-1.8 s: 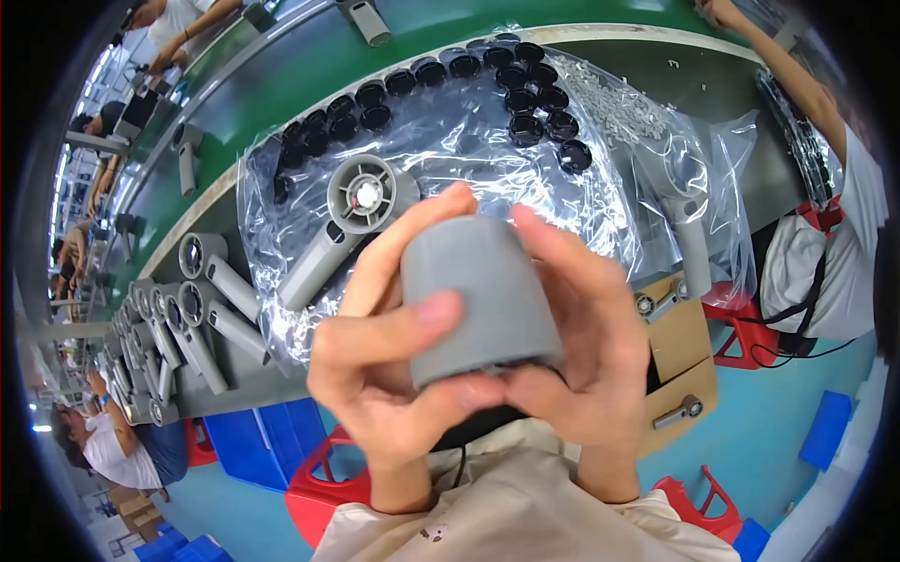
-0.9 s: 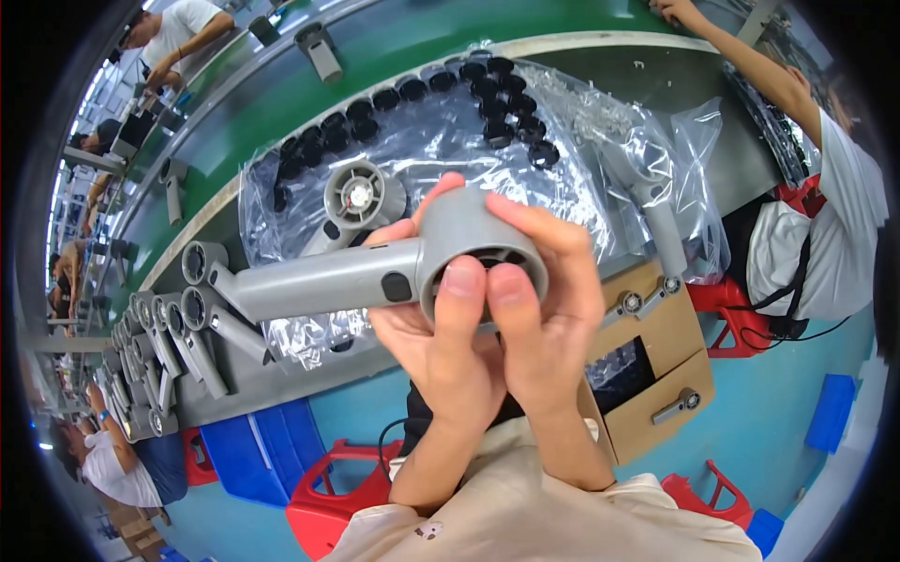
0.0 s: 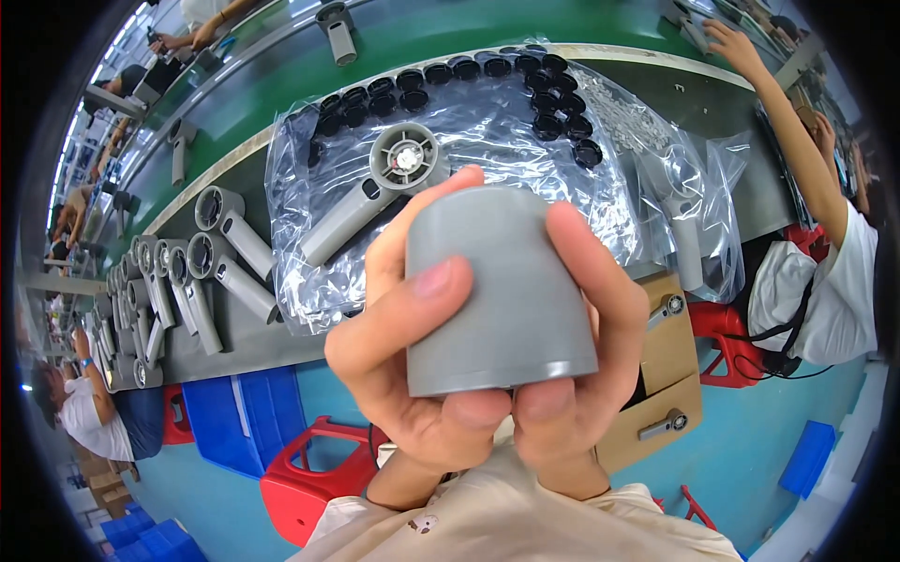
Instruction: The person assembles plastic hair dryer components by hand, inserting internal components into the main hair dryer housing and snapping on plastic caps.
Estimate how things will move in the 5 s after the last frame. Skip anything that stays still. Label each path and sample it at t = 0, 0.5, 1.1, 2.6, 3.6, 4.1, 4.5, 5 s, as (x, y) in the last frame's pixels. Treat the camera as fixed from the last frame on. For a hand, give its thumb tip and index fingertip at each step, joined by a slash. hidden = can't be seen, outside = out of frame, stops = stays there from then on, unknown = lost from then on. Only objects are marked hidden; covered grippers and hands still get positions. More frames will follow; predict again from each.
gray hair dryer housing: (495, 295) (443, 264) (451, 297) (342, 269) (369, 14) (362, 34) stops
gray hair dryer housing: (337, 34) (337, 34) (337, 34) (337, 34) (227, 94) (174, 159) (312, 265) (347, 312)
left hand: (476, 415)/(401, 226) (378, 315)/(354, 218) (435, 401)/(401, 237) (291, 315)/(234, 191) (235, 98)/(221, 108) (147, 156)/(189, 156) (257, 297)/(305, 268) (301, 335)/(340, 303)
right hand: (538, 480)/(576, 216) (447, 351)/(510, 192) (455, 367)/(466, 222) (352, 356)/(360, 261) (368, 31)/(388, 28) (653, 109)/(652, 97) (653, 110)/(647, 98) (658, 103)/(659, 101)

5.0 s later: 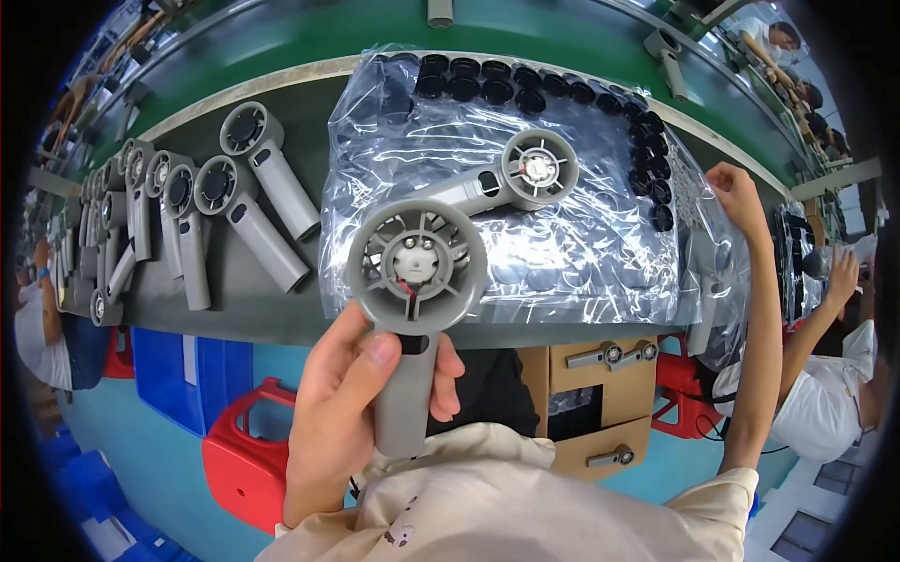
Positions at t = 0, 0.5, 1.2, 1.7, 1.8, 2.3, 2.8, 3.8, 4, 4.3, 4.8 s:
gray hair dryer housing: (413, 306) (439, 299) (431, 296) (423, 296) (419, 298) (438, 300) (489, 330) (488, 339) (479, 338) (485, 342) (474, 334)
round black plastic cap: (661, 218) (661, 218) (661, 218) (661, 218) (661, 218) (661, 218) (667, 222) (645, 272) (637, 284) (627, 350) (593, 349)
left hand: (387, 335)/(426, 301) (389, 331)/(424, 300) (393, 365)/(404, 325) (378, 365)/(388, 327) (372, 362)/(384, 321) (421, 365)/(421, 321) (488, 334)/(515, 324) (516, 391)/(499, 247) (515, 406)/(500, 243) (551, 423)/(496, 223) (540, 433)/(468, 233)
right hand: (709, 183)/(710, 181) (740, 165)/(733, 160) (414, 335)/(371, 300) (383, 323)/(369, 296) (409, 318)/(396, 293) (471, 320)/(477, 311) (674, 229)/(693, 228) (647, 296)/(676, 239) (644, 319)/(667, 261) (620, 402)/(653, 302) (593, 402)/(616, 311)

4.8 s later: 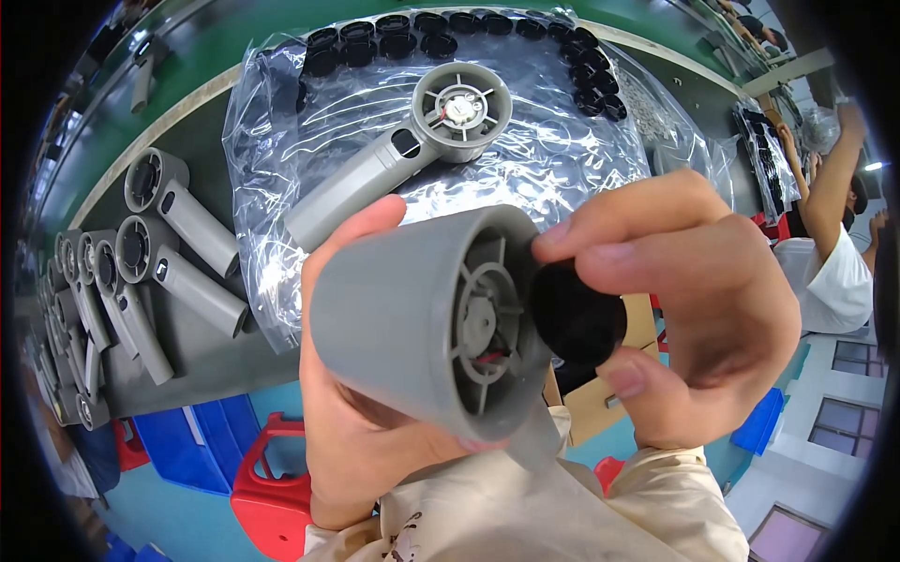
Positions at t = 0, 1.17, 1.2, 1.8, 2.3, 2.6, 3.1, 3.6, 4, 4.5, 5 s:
gray hair dryer housing: (433, 326) (436, 323) (436, 323) (436, 331) (414, 354) (401, 401) (393, 374) (412, 370) (411, 370) (390, 377) (427, 360)
round black plastic cap: (577, 312) (532, 317) (531, 316) (495, 331) (613, 417) (536, 427) (499, 413) (532, 380) (533, 390) (497, 428) (449, 460)
left hand: (535, 450)/(380, 215) (549, 443)/(385, 211) (555, 448)/(386, 213) (480, 415)/(418, 247) (465, 459)/(374, 274) (464, 516)/(357, 246) (493, 499)/(340, 235) (452, 483)/(358, 223) (455, 484)/(360, 234) (508, 498)/(328, 233) (460, 414)/(372, 250)
right hand: (595, 392)/(595, 266) (578, 372)/(578, 293) (574, 368)/(570, 291) (484, 326)/(454, 306) (579, 415)/(566, 316) (575, 421)/(591, 280) (557, 420)/(560, 263) (547, 406)/(562, 242) (551, 414)/(560, 282) (486, 367)/(455, 296) (482, 429)/(470, 214)

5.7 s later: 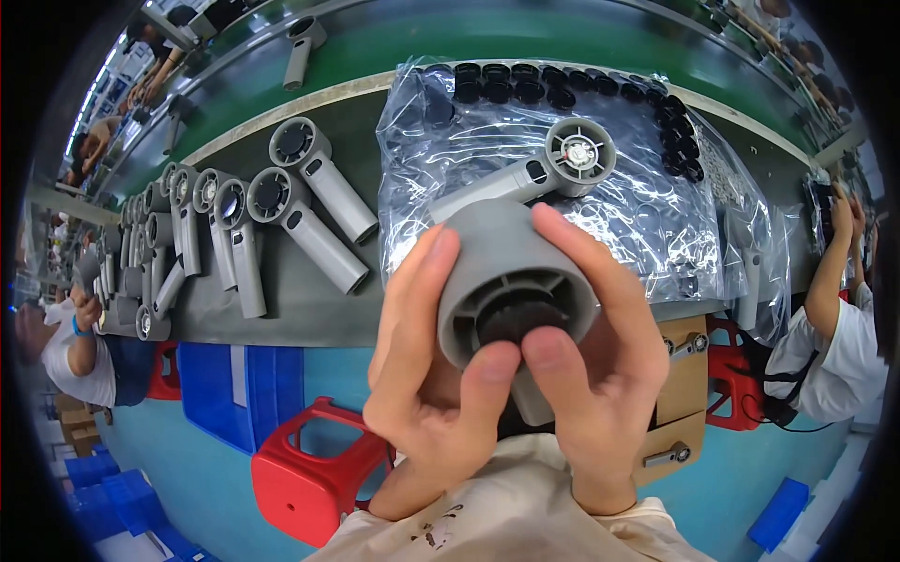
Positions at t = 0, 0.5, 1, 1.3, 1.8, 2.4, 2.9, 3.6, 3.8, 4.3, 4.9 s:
gray hair dryer housing: (513, 292) (514, 281) (512, 343) (535, 312) (523, 329) (663, 299) (564, 304) (554, 297) (558, 308) (612, 339) (598, 342)
round black plastic cap: (520, 320) (541, 311) (535, 410) (537, 375) (602, 360) (662, 342) (626, 385) (601, 383) (602, 383) hidden hidden
left hand: (496, 336)/(433, 246) (522, 338)/(469, 248) (526, 398)/(442, 325) (512, 395)/(443, 273) (529, 427)/(494, 306) (543, 546)/(570, 403) (596, 385)/(480, 225) (550, 392)/(524, 223) (464, 405)/(280, 298) (597, 459)/(571, 280) (608, 417)/(554, 296)
right hand: (524, 370)/(553, 225) (546, 316)/(568, 221) (543, 443)/(562, 268) (524, 407)/(575, 253) (530, 391)/(549, 286) (640, 376)/(724, 250) (622, 478)/(651, 274) (562, 453)/(626, 269) (582, 430)/(662, 252) (593, 471)/(664, 265) (643, 405)/(635, 262)

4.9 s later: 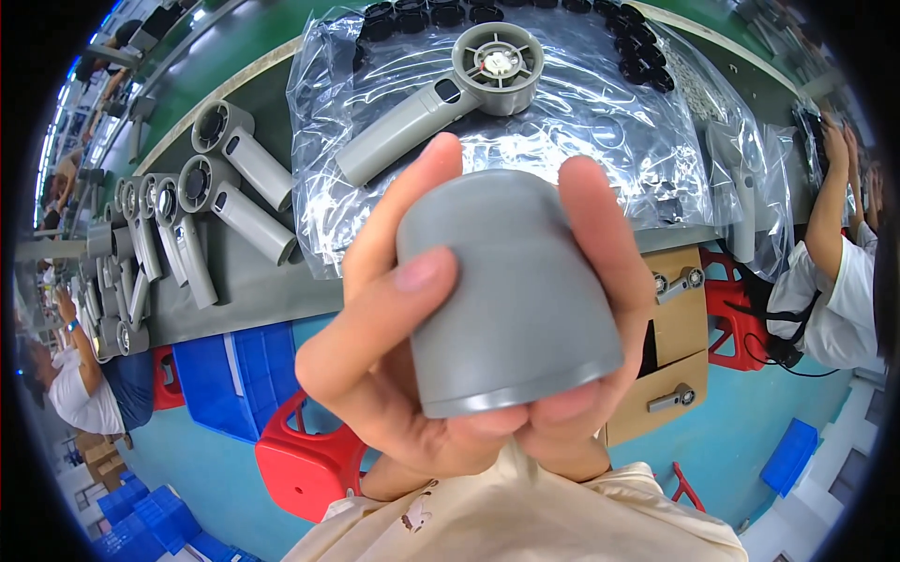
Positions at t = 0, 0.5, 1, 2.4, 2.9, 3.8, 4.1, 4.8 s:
gray hair dryer housing: (506, 292) (433, 262) (426, 282) (506, 263) (385, 260) outside outside outside
round black plastic cap: hidden (420, 340) hidden (612, 329) hidden hidden hidden hidden
left hand: (528, 410)/(420, 230) (342, 351)/(323, 221) (356, 405)/(399, 246) (495, 441)/(424, 326) (469, 311)/(395, 190) outside outside outside
right hand: (585, 392)/(576, 173) (424, 378)/(505, 175) (448, 378)/(502, 179) (619, 356)/(687, 170) (500, 320)/(536, 228) (763, 61)/(761, 59) (736, 83)/(739, 73) (722, 105)/(719, 109)

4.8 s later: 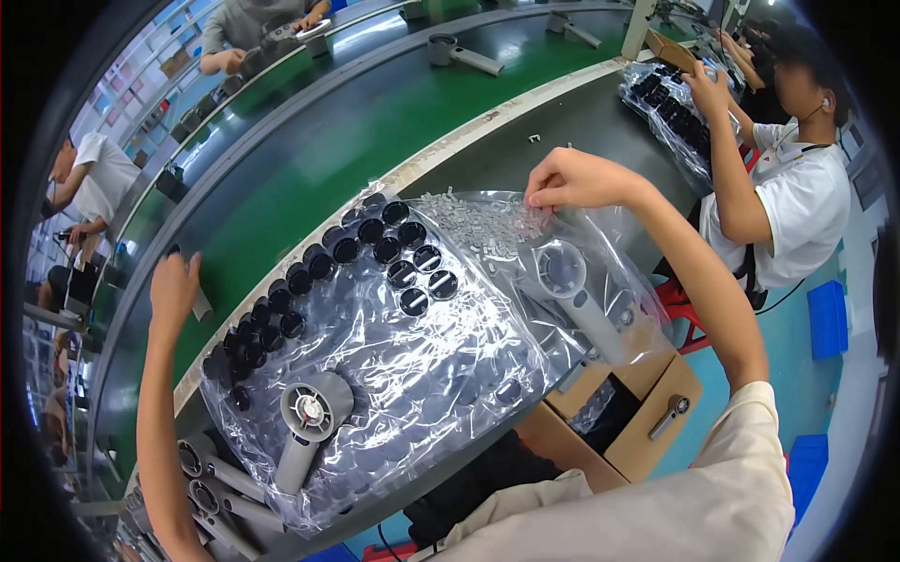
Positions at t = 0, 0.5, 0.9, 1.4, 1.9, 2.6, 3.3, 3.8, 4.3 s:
gray hair dryer housing: (460, 55) (460, 55) (449, 54) (393, 108) hidden (414, 550) (388, 501) (327, 518) (326, 538)
left hand: (197, 250)/(180, 268) (446, 69)/(438, 63) (522, 63)/(506, 60) (388, 44)/(379, 40) (258, 286)/(211, 216) outside/(410, 543) (416, 544)/(379, 516) outside outside/(336, 542)
right hand: (536, 203)/(537, 205) (594, 157)/(601, 156) (648, 151)/(641, 141) (619, 127)/(608, 120) (620, 108)/(606, 101) (585, 160)/(587, 153) (536, 201)/(534, 185) outside/(357, 560) (590, 131)/(586, 131)

